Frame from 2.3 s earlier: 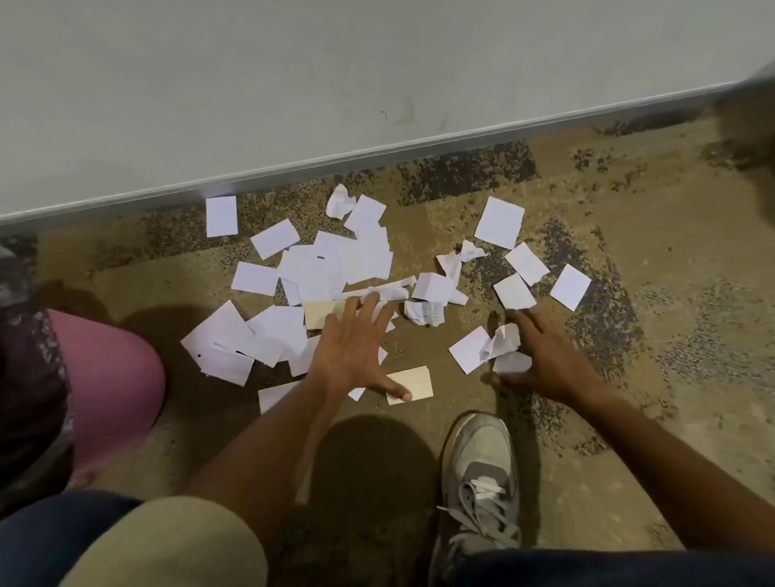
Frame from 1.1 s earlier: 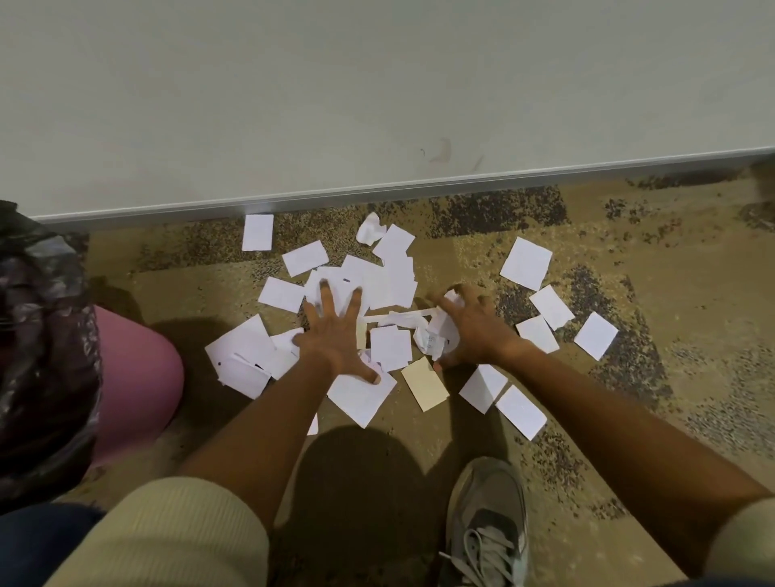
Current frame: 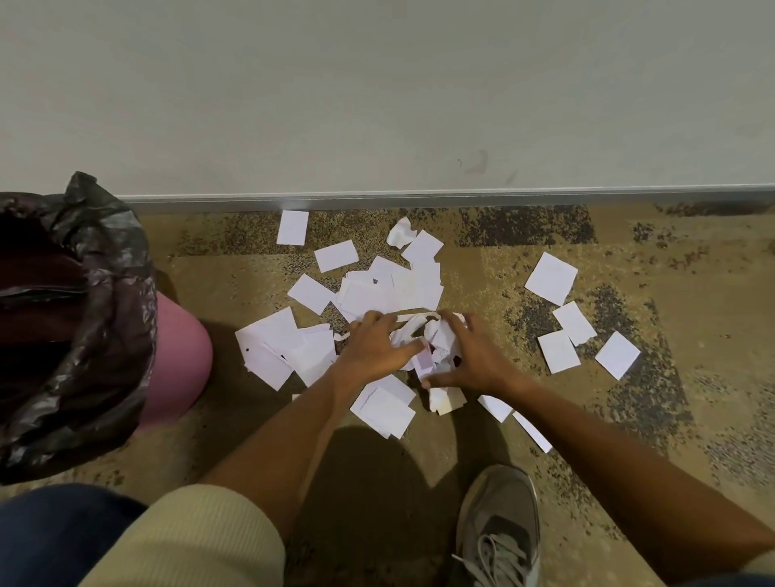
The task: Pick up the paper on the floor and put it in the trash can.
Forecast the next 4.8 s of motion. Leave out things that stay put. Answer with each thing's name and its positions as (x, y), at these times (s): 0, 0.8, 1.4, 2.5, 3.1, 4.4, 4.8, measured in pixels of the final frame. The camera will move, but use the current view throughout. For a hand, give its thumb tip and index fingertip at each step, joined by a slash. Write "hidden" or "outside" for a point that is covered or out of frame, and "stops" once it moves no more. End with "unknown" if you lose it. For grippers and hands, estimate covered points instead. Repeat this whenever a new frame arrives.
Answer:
crumpled white paper scraps: (431, 347) (446, 347) (434, 256) outside outside hidden hidden
small bunch of white paper scraps: (409, 333) (418, 329) (377, 218) outside (63, 352) hidden hidden
bunch of white and yellow slips: (438, 397) (438, 397) (438, 397) (438, 397) (438, 397) (420, 387) (421, 387)
left hand: (424, 342)/(397, 316) (423, 346)/(413, 336) (371, 222)/(368, 222) outside outside (408, 437)/(401, 335) (395, 431)/(402, 346)
right hand: (420, 384)/(437, 314) (436, 361)/(441, 330) (426, 263)/(439, 227) outside (33, 326)/outside (520, 429)/(525, 361) (528, 442)/(542, 398)

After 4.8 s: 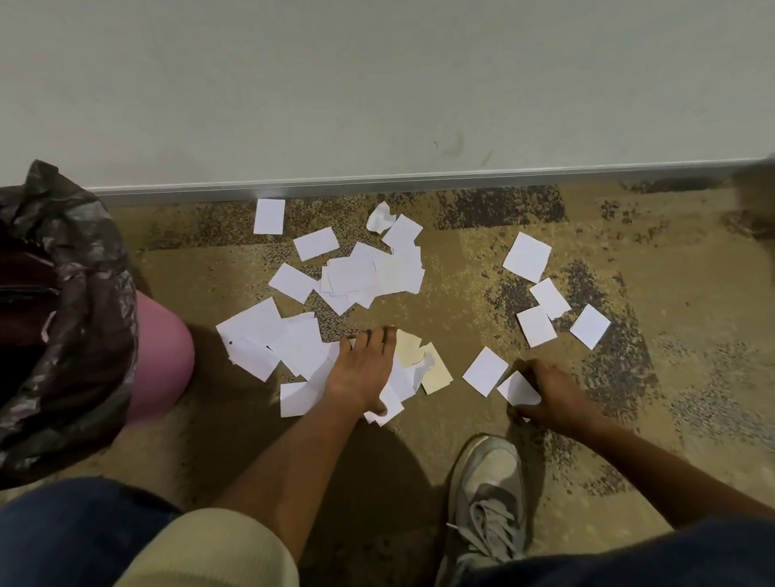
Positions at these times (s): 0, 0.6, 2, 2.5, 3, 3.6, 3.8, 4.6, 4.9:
bunch of white and yellow slips: (407, 369) (407, 378) (387, 357) (374, 359) (377, 350) (392, 305) (393, 286) (244, 105) outside
white paper slip: hidden hidden (325, 341) (334, 372) (332, 373) (342, 356) (338, 345) (93, 153) outside
bunch of flat and crumpled white slips: (264, 338) (264, 338) (257, 347) (277, 348) stops
left hand: (385, 413)/(388, 330) (384, 394)/(386, 355) (349, 362)/(313, 307) (352, 372)/(345, 336) (354, 375)/(348, 331) (343, 364)/(340, 341) (339, 350)/(331, 335) (80, 144)/(78, 122) outside
right hand: (511, 413)/(523, 371) (477, 384)/(481, 347) (399, 361)/(407, 319) (373, 360)/(369, 338) (379, 348)/(378, 334) (392, 302)/(390, 288) (392, 280)/(390, 267) (215, 85)/(203, 46) outside

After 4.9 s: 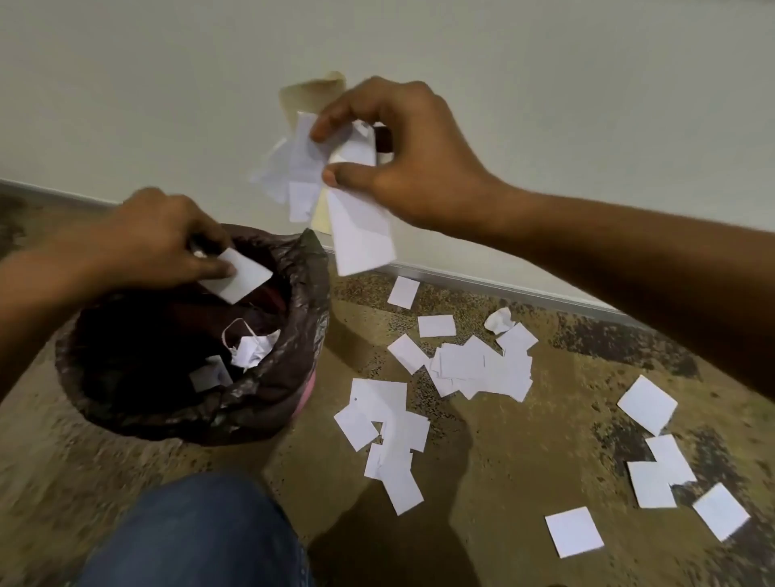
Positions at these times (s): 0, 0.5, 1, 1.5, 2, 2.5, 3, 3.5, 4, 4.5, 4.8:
bunch of white and yellow slips: (329, 176) (220, 259) (253, 332) stops
white paper slip: (236, 275) (249, 353) hidden hidden hidden hidden hidden hidden hidden hidden hidden
bunch of white paper slips: (463, 367) (463, 367) (463, 367) (463, 367) (463, 367) (478, 363) (474, 367) (475, 373) (466, 356) (464, 288) (371, 196)
small stack of white slips: (510, 374) (510, 374) (510, 374) (510, 374) (510, 374) (514, 374) (505, 378) (498, 375) (496, 372) (486, 331) (453, 232)
left hand: (228, 269)/(228, 258) (223, 345)/(223, 316) (162, 252)/(175, 247) (438, 185)/(418, 179) (477, 346)/(477, 302) (478, 383)/(455, 339) (479, 398)/(452, 351) (480, 395)/(463, 369) (468, 362)/(463, 356) (472, 275)/(471, 260) (378, 183)/(382, 157)
right hand: (330, 169)/(326, 132) (229, 265)/(218, 233) (274, 284)/(263, 274) (555, 275)/(550, 243) (610, 372)/(622, 349) (520, 388)/(540, 377) (506, 376)/(528, 367) (499, 379)/(506, 375) (500, 382)/(503, 377) (490, 334)/(487, 331) (463, 250)/(462, 241)

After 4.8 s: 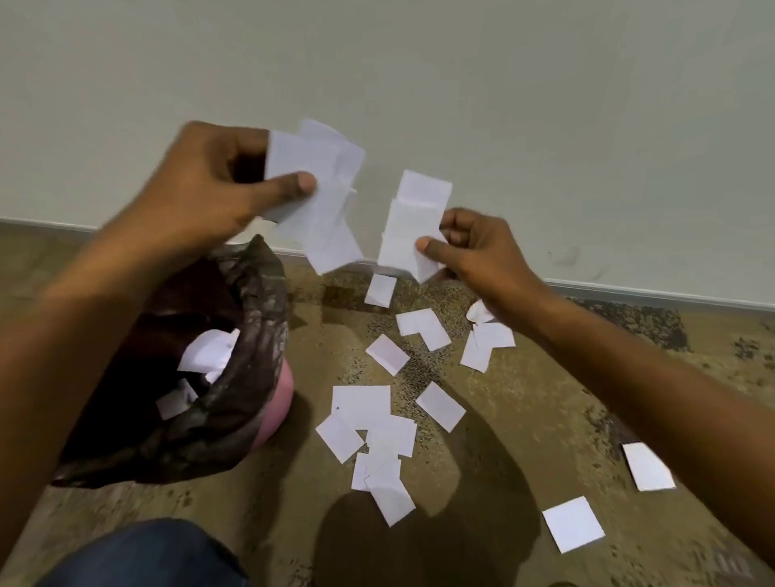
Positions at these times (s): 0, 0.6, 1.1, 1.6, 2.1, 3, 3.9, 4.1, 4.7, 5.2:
bunch of white paper slips: (315, 194) (202, 340) (206, 346) stops
small stack of white slips: (414, 225) (139, 261) hidden hidden hidden hidden hidden hidden hidden hidden
bunch of flat and crumpled white slips: (368, 419) (368, 419) (368, 419) (368, 419) (368, 419) (368, 419) (368, 419) (368, 419) (430, 422) (433, 430)
pair of overlapping white slips: (423, 327) (423, 327) (423, 327) (423, 327) (436, 330) (429, 329) (446, 348) (448, 351) (445, 382) (452, 383)
left hand: (312, 180)/(317, 150) (202, 332)/(194, 296) (154, 276)/(179, 256) (423, 243)/(424, 232) (437, 332)/(428, 296) (429, 337)/(412, 307) (451, 378)/(439, 354) (451, 406)/(441, 323) (418, 421)/(448, 358) (415, 415)/(466, 357)
right hand: (424, 244)/(423, 233) (189, 281)/(190, 253) (267, 305)/(261, 283) (503, 309)/(503, 299) (504, 354)/(508, 328) (481, 374)/(466, 329) (466, 381)/(479, 330) (459, 396)/(469, 345) (460, 438)/(464, 384) (453, 421)/(454, 397)

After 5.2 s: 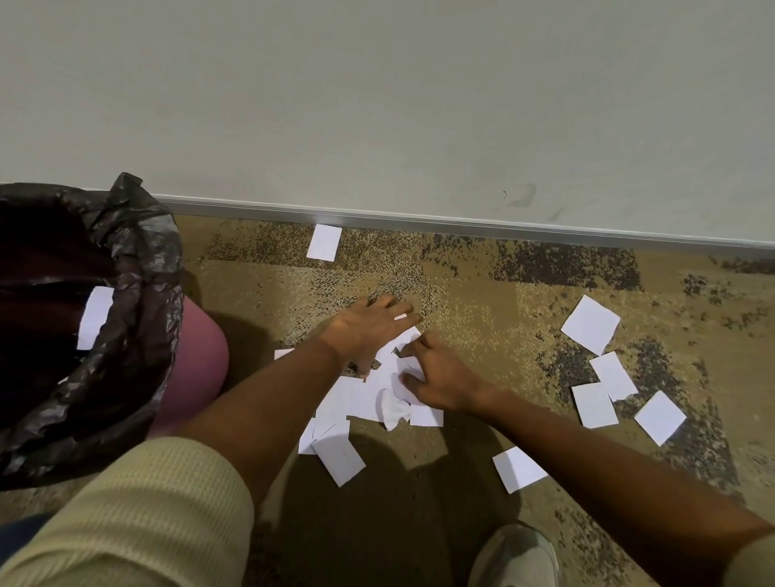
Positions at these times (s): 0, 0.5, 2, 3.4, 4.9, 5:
bunch of flat and crumpled white slips: (378, 390) (369, 387) (362, 404) (365, 401) (255, 146) (186, 116)
pair of overlapping white slips: (402, 338) (387, 348) (371, 357) stops
left hand: (363, 374)/(416, 310) (363, 379)/(376, 341) (320, 438)/(329, 342) (346, 401)/(349, 377) (182, 113)/(198, 123) (93, 80)/(118, 86)
right hand: (402, 378)/(404, 352) (375, 418)/(403, 355) (416, 445)/(403, 364) (392, 410)/(391, 370) (315, 141)/(320, 122) (257, 105)/(261, 86)

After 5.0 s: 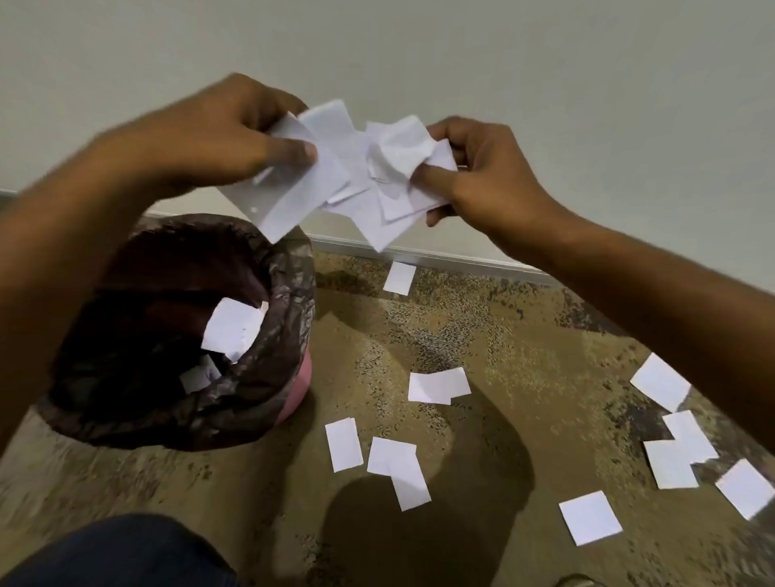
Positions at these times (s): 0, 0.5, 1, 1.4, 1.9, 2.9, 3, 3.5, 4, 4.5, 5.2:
bunch of flat and crumpled white slips: (345, 173) (185, 234) (210, 313) (234, 322) stops
pair of overlapping white slips: (438, 386) (438, 386) (438, 386) (438, 386) (438, 386) (449, 387) (448, 388) (447, 389) (449, 396) (477, 379) (482, 399)
square white paper slip: (661, 381) (661, 381) (661, 381) (661, 381) (661, 381) (665, 379) (665, 378) (658, 374) (657, 374) (637, 362) (499, 382)
left hand: (310, 150)/(317, 153) (151, 208)/(160, 194) (179, 302)/(186, 284) (247, 246)/(243, 247) (473, 261)/(470, 231) (437, 404)/(441, 367) (440, 398)/(441, 366) (439, 400)/(432, 369) (438, 408)/(438, 382) (473, 384)/(471, 376) (484, 391)/(480, 384)
right hand: (413, 170)/(413, 156) (230, 220)/(229, 200) (229, 278)/(231, 249) (289, 247)/(287, 226) (525, 260)/(527, 244) (652, 404)/(689, 379) (651, 394)/(686, 378) (638, 395)/(652, 378) (634, 383)/(686, 391) (636, 371)/(637, 372) (505, 398)/(508, 390)

